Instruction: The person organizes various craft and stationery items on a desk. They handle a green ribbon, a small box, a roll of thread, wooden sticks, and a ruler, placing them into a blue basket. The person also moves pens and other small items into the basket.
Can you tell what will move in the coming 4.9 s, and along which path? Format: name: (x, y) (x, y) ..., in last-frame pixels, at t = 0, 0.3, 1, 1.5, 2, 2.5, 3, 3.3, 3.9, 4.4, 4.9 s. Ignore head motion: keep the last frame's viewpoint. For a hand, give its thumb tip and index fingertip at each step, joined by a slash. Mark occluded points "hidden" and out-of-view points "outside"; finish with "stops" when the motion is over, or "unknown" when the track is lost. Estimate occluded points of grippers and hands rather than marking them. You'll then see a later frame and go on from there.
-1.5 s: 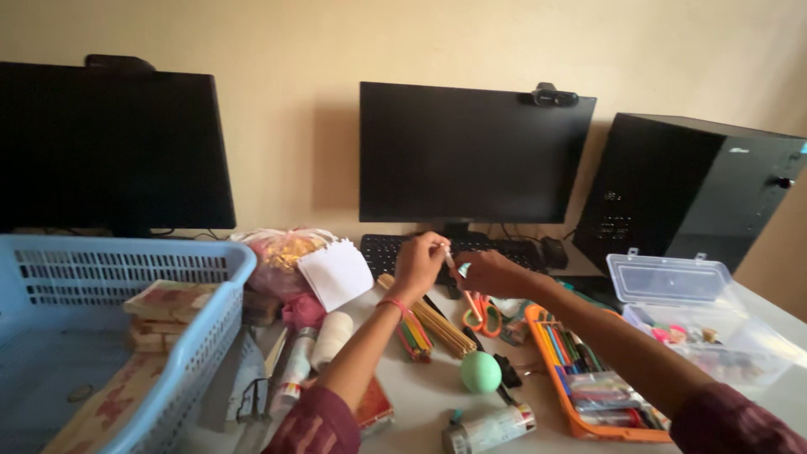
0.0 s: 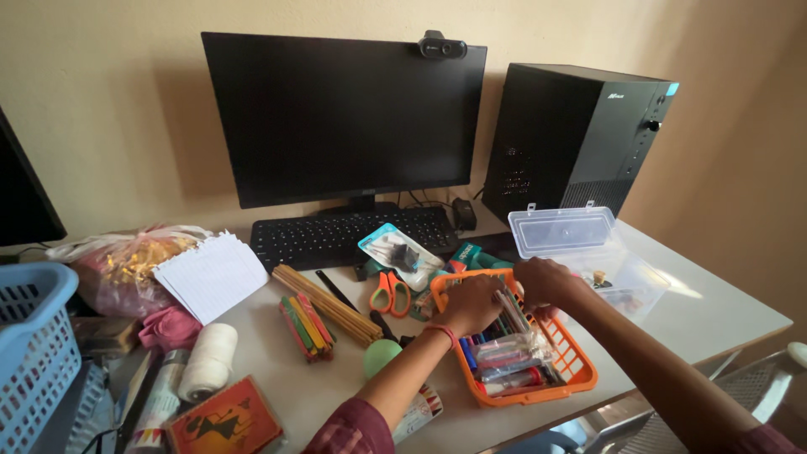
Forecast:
orange plastic basket: (512, 338) (512, 338) (522, 340) (513, 305) (518, 253) (521, 332) (562, 333) (564, 333) (563, 339) (576, 330) (576, 330)
clear plastic box with hinged lid: (603, 271) (603, 271) (603, 271) (603, 271) (603, 271) (603, 271) (623, 255) (628, 261) (626, 269) stops
green ribbon roll: (489, 262) (489, 262) (489, 262) (489, 262) (489, 262) (489, 262) (489, 262) (489, 262) (489, 262) (489, 262) (464, 294)
left hand: (502, 302)/(505, 295) (506, 309)/(509, 302) (455, 297)/(451, 272) (448, 266)/(439, 260) (441, 206)/(438, 204) (447, 276)/(446, 275) (481, 290)/(481, 280) (493, 294)/(489, 275) (503, 285)/(500, 279) (458, 272)/(461, 269) (427, 282)/(420, 275)
right hand: (528, 312)/(527, 292) (536, 316)/(529, 305) (543, 309)/(545, 302) (535, 270)/(528, 257) (544, 218)/(546, 211) (550, 301)/(557, 295) (585, 296)/(588, 273) (575, 269)/(577, 268) (513, 259)/(515, 258) (482, 266)/(501, 256) (471, 271)/(460, 267)

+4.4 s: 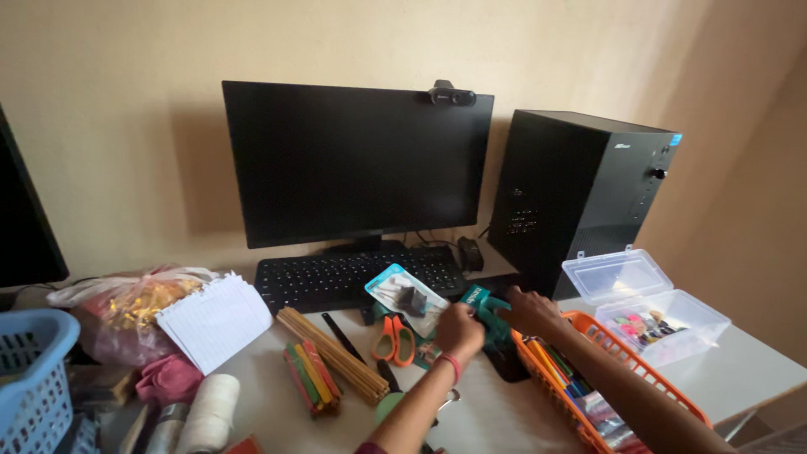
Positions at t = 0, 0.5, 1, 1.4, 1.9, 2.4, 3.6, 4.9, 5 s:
green ribbon roll: (493, 324) (478, 340) (466, 358) (490, 342) (490, 342) (490, 342) (490, 342) (483, 338) (472, 335)
Apsara pencil box: (459, 315) (456, 317) (458, 319) (462, 326) (431, 316) (489, 291) (428, 306) (442, 359) (442, 359)
left hand: (472, 317)/(475, 314) (441, 328)/(432, 321) (450, 341)/(445, 338) (431, 340)/(423, 328) (399, 326)/(394, 312) (383, 319)/(380, 319) (372, 286)/(370, 280) (401, 328)/(405, 317) (409, 334)/(416, 329)
right hand: (496, 311)/(515, 301) (485, 316)/(474, 312) (453, 336)/(447, 324) (497, 296)/(473, 278) (467, 320)/(457, 297) (535, 302)/(525, 279) (465, 332)/(461, 299) (479, 337)/(468, 312) (461, 342)/(459, 329)

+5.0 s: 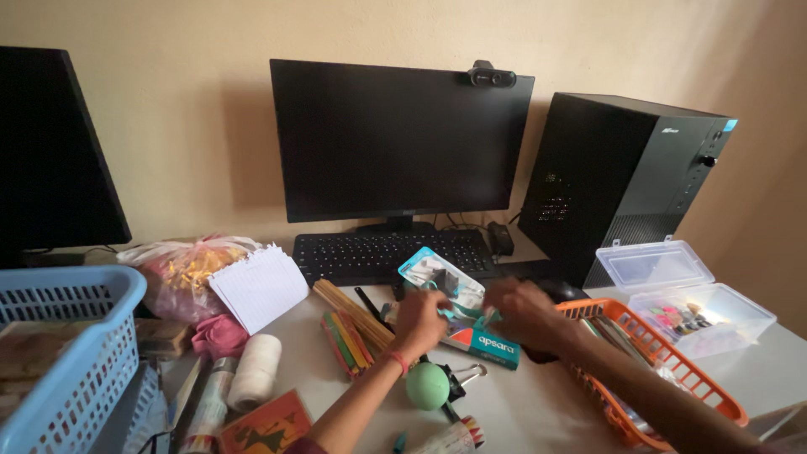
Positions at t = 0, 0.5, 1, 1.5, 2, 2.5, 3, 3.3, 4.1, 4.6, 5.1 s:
green ribbon roll: (504, 318) (518, 315) (518, 314) (509, 288) (464, 229) (422, 261) (418, 271) (427, 298) (426, 299) (416, 298) (420, 295)
Apsara pencil box: (473, 340) (449, 332) (476, 336) (459, 337) stops
mint green ball: (426, 385) (384, 391) (379, 393) (395, 388) (412, 384) stops
black binder clip: (456, 381) (464, 363) stops
left hand: (441, 314)/(448, 309) (413, 317)/(422, 316) (431, 306)/(438, 307) (449, 301)/(456, 298) (461, 244)/(458, 206) (426, 254)/(423, 248) (414, 260)/(419, 259) (423, 287)/(436, 288) (417, 304)/(420, 288) (405, 290)/(414, 288) (399, 281)/(423, 287)
right hand: (493, 324)/(491, 312) (467, 367)/(464, 354) (530, 339)/(514, 298) (510, 305)/(503, 263) (466, 249)/(473, 214) (437, 286)/(435, 236) (463, 272)/(454, 267) (455, 291)/(446, 269) (439, 306)/(440, 282) (447, 294)/(446, 275) (428, 312)/(427, 277)

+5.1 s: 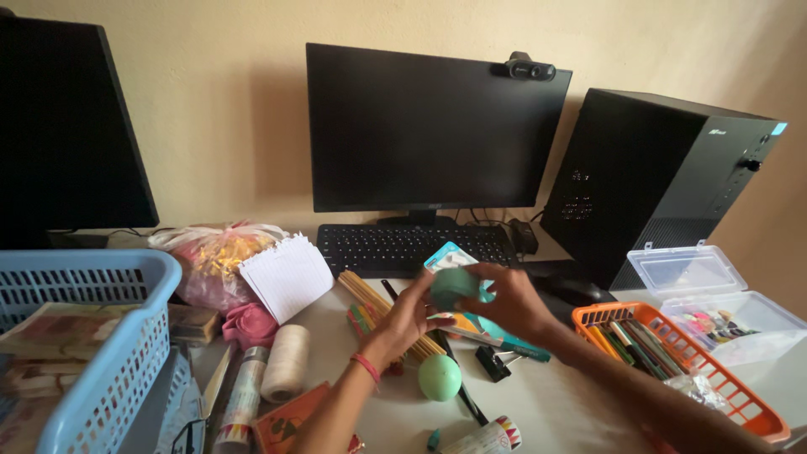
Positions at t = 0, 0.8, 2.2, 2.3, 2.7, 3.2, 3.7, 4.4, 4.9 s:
green ribbon roll: (454, 289) (485, 242) (488, 261) (487, 263) (488, 269) (485, 267) (497, 249) (490, 252) (499, 250)
left hand: (431, 274)/(453, 281) (491, 287)/(497, 290) (473, 259)/(478, 279) (476, 263)/(477, 285) (470, 271)/(455, 285) (482, 269)/(468, 281) (472, 277)/(470, 279) (482, 264)/(475, 272) (489, 255)/(484, 275)
right hand: (460, 307)/(459, 271) (495, 260)/(490, 244) (499, 284)/(494, 233) (497, 282)/(489, 247) (498, 288)/(492, 254) (487, 283)/(482, 246) (510, 268)/(504, 235) (504, 262)/(498, 230) (499, 272)/(498, 214)

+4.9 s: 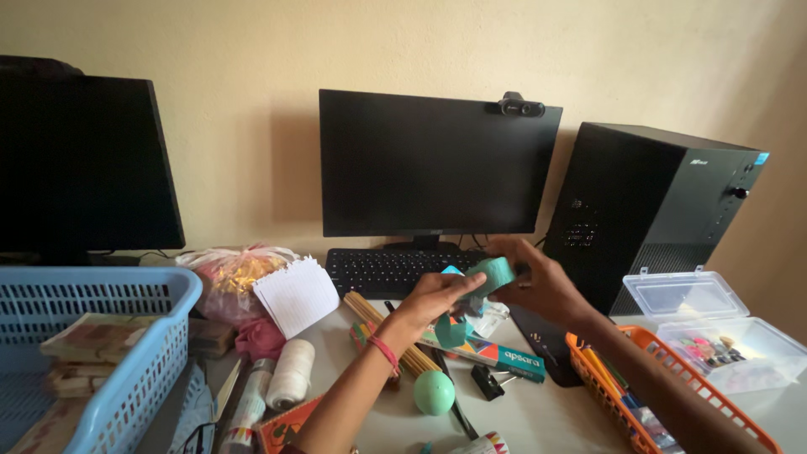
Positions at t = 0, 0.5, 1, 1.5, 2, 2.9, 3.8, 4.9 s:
green ribbon roll: (490, 275) (496, 281) (495, 285) (493, 292) (493, 283) (494, 291) (510, 271) (499, 277)
left hand: (480, 280)/(478, 298) (467, 307)/(465, 304) (497, 294)/(476, 309) (486, 294)/(472, 309) (480, 287)/(475, 302) (494, 295)/(476, 306) (487, 283)/(485, 304) (502, 278)/(483, 296)
right hand: (490, 296)/(489, 242) (500, 299)/(490, 265) (502, 293)/(495, 266) (494, 310)/(488, 276) (490, 305)/(483, 270) (501, 302)/(492, 276) (517, 289)/(504, 253) (516, 280)/(497, 250)

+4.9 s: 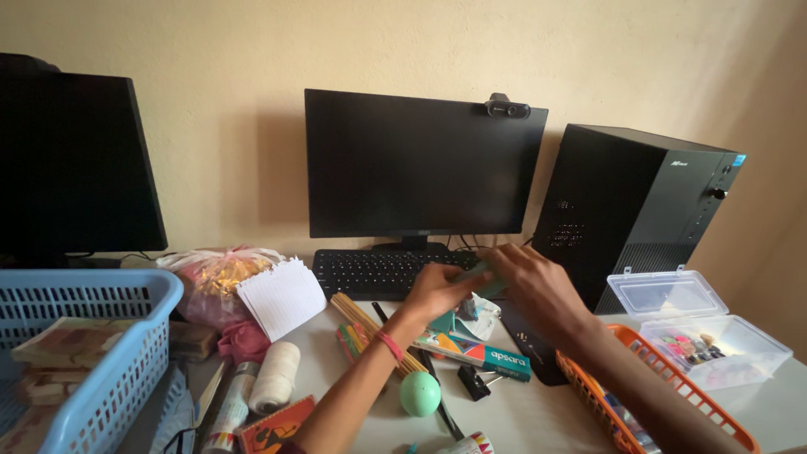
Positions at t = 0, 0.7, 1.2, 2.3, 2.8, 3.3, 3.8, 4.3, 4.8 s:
green ribbon roll: (487, 277) (504, 265) (494, 280) (491, 292) (498, 269) (514, 266) (489, 273) (491, 269) (500, 261)
left hand: (489, 279)/(471, 297) (470, 294)/(469, 302) (471, 300)/(469, 301) (485, 290)/(473, 308) (481, 275)/(475, 300) (458, 291)/(462, 296) (484, 286)/(481, 297) (477, 277)/(475, 291) (469, 282)/(470, 292)
right hand: (503, 280)/(484, 251) (507, 280)/(496, 246) (507, 289)/(490, 257) (490, 313)/(483, 270) (496, 289)/(486, 254) (514, 282)/(504, 250) (508, 288)/(495, 258) (495, 294)/(493, 238) (506, 275)/(500, 244)

